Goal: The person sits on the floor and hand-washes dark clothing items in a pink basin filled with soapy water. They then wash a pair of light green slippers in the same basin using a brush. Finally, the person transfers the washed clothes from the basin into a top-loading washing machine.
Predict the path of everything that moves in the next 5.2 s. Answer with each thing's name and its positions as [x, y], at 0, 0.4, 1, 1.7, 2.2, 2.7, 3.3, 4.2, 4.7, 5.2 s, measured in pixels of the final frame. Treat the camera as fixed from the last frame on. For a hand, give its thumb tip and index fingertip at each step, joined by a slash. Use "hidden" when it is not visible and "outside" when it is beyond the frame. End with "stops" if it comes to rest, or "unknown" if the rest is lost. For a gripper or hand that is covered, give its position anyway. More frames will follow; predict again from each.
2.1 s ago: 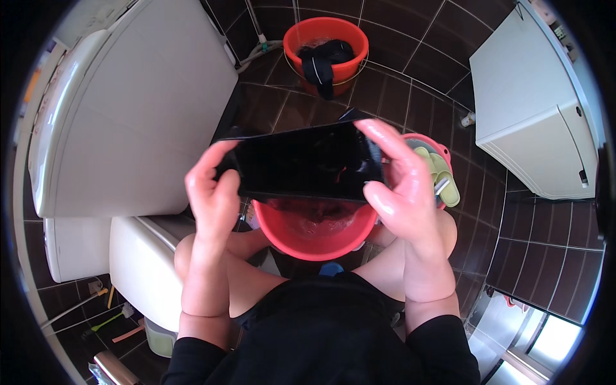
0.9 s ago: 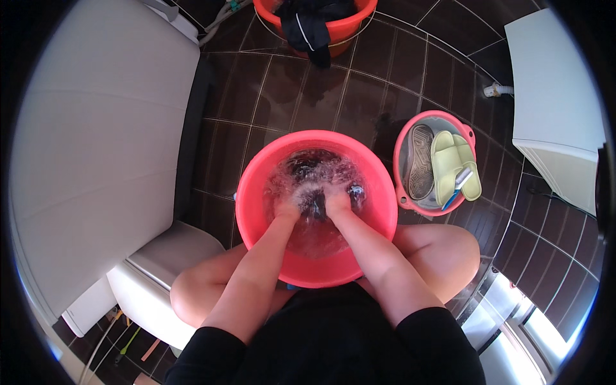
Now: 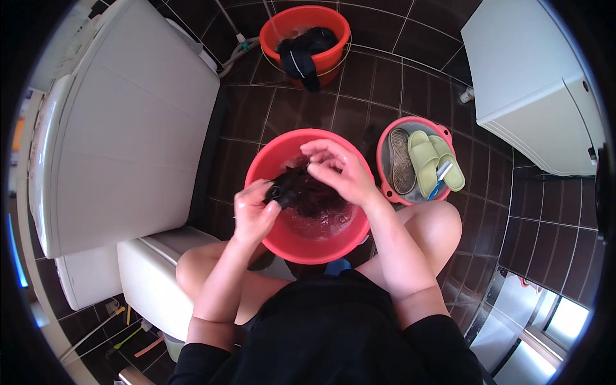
wet black garment: [303, 191] [246, 160] [306, 180] [309, 187] [305, 195] [301, 206] [310, 200] [304, 196] [304, 201] [310, 195]
left hand: [279, 201]/[279, 191] [180, 135]/[188, 130] [284, 190]/[280, 178] [292, 166]/[301, 170] [290, 174]/[296, 178] [272, 193]/[287, 190] [297, 216]/[301, 220] [294, 168]/[311, 178] [284, 179]/[289, 182] [300, 199]/[293, 197]
right hand: [310, 169]/[304, 155] [307, 162]/[294, 166] [316, 191]/[331, 168] [293, 206]/[294, 184] [297, 190]/[300, 188] [330, 184]/[313, 201] [315, 193]/[322, 182] [280, 220]/[287, 204] [307, 181]/[315, 179] [310, 216]/[325, 191]

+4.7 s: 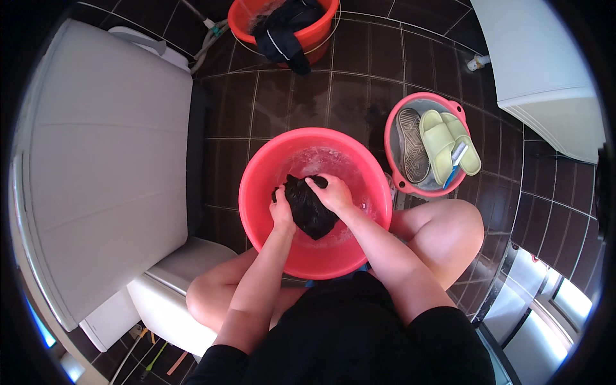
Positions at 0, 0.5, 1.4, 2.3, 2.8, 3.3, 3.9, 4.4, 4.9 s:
wet black garment: [308, 205] [313, 189] [302, 223] [290, 197] [288, 224] [289, 225] [284, 188] [271, 213] [278, 215]
left hand: [282, 184]/[288, 184] [302, 196]/[295, 192] [331, 222]/[311, 202] [300, 199]/[271, 173] [269, 235]/[290, 206] [264, 199]/[289, 191] [300, 184]/[274, 162] [251, 193]/[271, 180] [208, 204]/[227, 176]
right hand: [309, 183]/[317, 177] [316, 212]/[329, 183] [341, 222]/[299, 224] [297, 254]/[309, 204] [335, 240]/[295, 256] [355, 273]/[306, 271] [291, 248]/[300, 218] [307, 268]/[290, 239] [345, 238]/[305, 257]

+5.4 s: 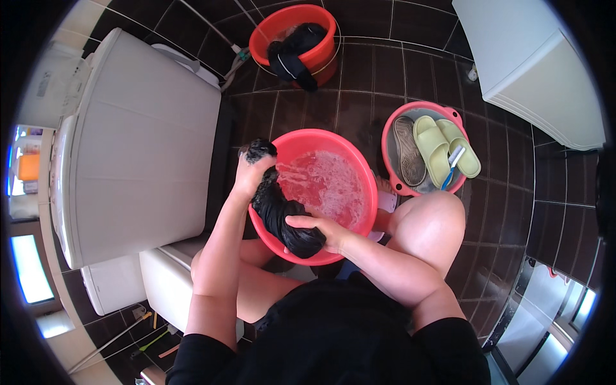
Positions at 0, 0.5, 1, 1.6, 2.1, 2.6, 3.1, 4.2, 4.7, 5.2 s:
wet black garment: [277, 207] [286, 193] [302, 131] [301, 38] stops
dark garment with white stripe: [290, 67] [290, 67] [290, 67] [295, 64] [279, 49] [271, 50] stops
light green slipper: [432, 150] [432, 150] [432, 150] [432, 150] [432, 150] [432, 150] [432, 150] [428, 151] [428, 151] [366, 103]
light green slipper: [460, 147] [460, 147] [460, 147] [460, 147] [460, 147] [460, 147] [460, 147] [457, 148] [457, 162] [420, 99]
blue and white scrub brush: [452, 165] [452, 165] [452, 165] [452, 165] [452, 165] [452, 165] [452, 165] [450, 167] [444, 172] [409, 126]
left hand: [273, 158]/[274, 160] [273, 151]/[278, 150] [281, 120]/[284, 114] [279, 96]/[279, 93] [288, 103]/[290, 99] [298, 109]/[299, 103] [353, 128]/[355, 120] [427, 168]/[413, 162] [425, 166]/[418, 160] [374, 134]/[366, 121]
right hand: [291, 219]/[280, 220] [291, 217]/[297, 192] [295, 163]/[313, 130] [307, 80]/[322, 72] [293, 43]/[293, 44] [308, 59]/[309, 54] [403, 114]/[404, 107] [444, 176]/[469, 165] [449, 188]/[461, 174] [426, 148]/[434, 118]

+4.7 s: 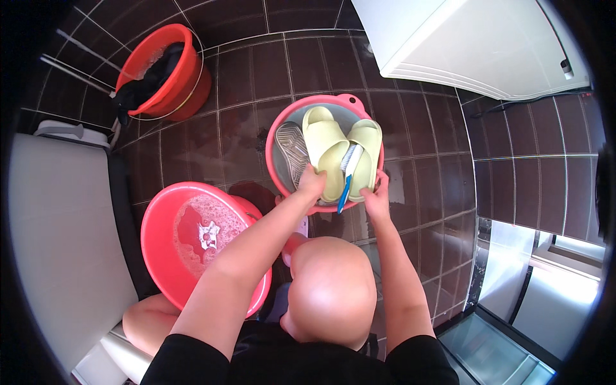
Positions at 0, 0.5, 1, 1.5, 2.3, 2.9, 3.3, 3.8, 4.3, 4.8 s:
light green slipper: [325, 152] [214, 138] [194, 264] [219, 222] [217, 236] [205, 241] [217, 231] [220, 222] [229, 220] [230, 227]
light green slipper: [364, 157] [272, 112] [208, 251] [218, 222] [224, 230] [206, 278] [206, 278] [206, 278] [235, 252] [226, 260]
blue and white scrub brush: [348, 175] [269, 153] [220, 268] [232, 247] [242, 238] [244, 252] [299, 183] [286, 171] stops
left hand: [326, 171]/[317, 166] [232, 175]/[222, 158] [215, 278]/[207, 267] [237, 242]/[233, 243] [215, 241]/[221, 241] [211, 247]/[218, 240] [226, 239]/[229, 235] [232, 236]/[231, 234] [234, 236]/[238, 235] [235, 232]/[237, 230]
right hand: [362, 189]/[373, 168] [301, 173]/[307, 125] [228, 274]/[232, 233] [228, 248]/[237, 222] [231, 233]/[244, 208] [243, 257]/[243, 253] [294, 180]/[290, 182] [231, 234]/[228, 219] [239, 242]/[250, 212] [230, 241]/[237, 214]

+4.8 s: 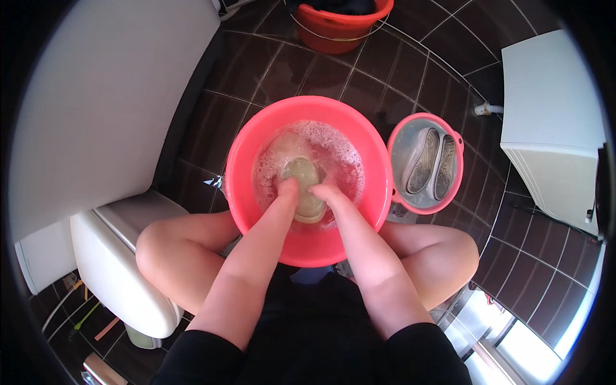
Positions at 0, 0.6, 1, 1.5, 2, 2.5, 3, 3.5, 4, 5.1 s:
light green slipper: [296, 171] [306, 190] [301, 166] [299, 173] [289, 142] [298, 146] [297, 150] [293, 152] [108, 226] [115, 298]
light green slipper: [311, 200] [348, 215] [334, 185] [332, 175] [317, 179] [357, 167] [364, 175] [358, 160] [106, 189] [104, 257]
left hand: [298, 179]/[297, 178] [300, 194]/[299, 184] [301, 184]/[288, 176] [305, 185]/[293, 181] [285, 158]/[279, 152] [293, 165]/[285, 157] [293, 169]/[285, 161] [291, 170]/[283, 156] [111, 247]/[108, 231] [125, 303]/[103, 297]
right hand: [315, 186]/[334, 167] [356, 203]/[365, 175] [343, 186]/[349, 154] [332, 182]/[340, 166] [334, 177]/[343, 163] [357, 185]/[378, 163] [363, 183]/[386, 164] [366, 177]/[384, 142] [145, 171]/[133, 124] [136, 197]/[132, 179]

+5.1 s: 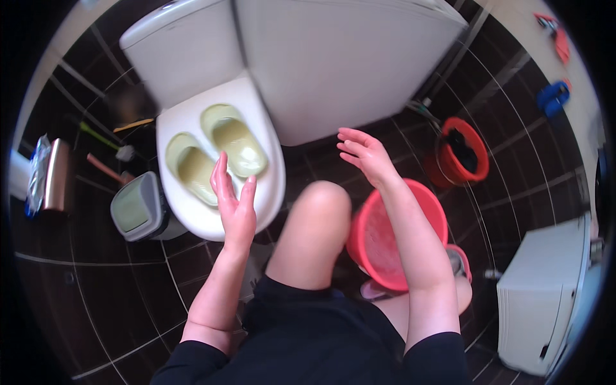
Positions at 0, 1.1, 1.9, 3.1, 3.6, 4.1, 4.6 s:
large pink plastic basin: [398, 235] [396, 233] [386, 242] [326, 247] [316, 259] [345, 233] [350, 251]
left hand: [253, 180]/[226, 153] [393, 194]/[385, 189] [357, 257]/[334, 246] [332, 306]/[340, 302] [322, 295]/[327, 289] [350, 276]/[340, 278] [331, 307]/[326, 310]
right hand: [348, 144]/[343, 132] [429, 247]/[436, 245] [426, 248]/[430, 245] [309, 239]/[315, 230] [299, 228]/[302, 218] [398, 229]/[397, 220] [401, 267]/[405, 254]

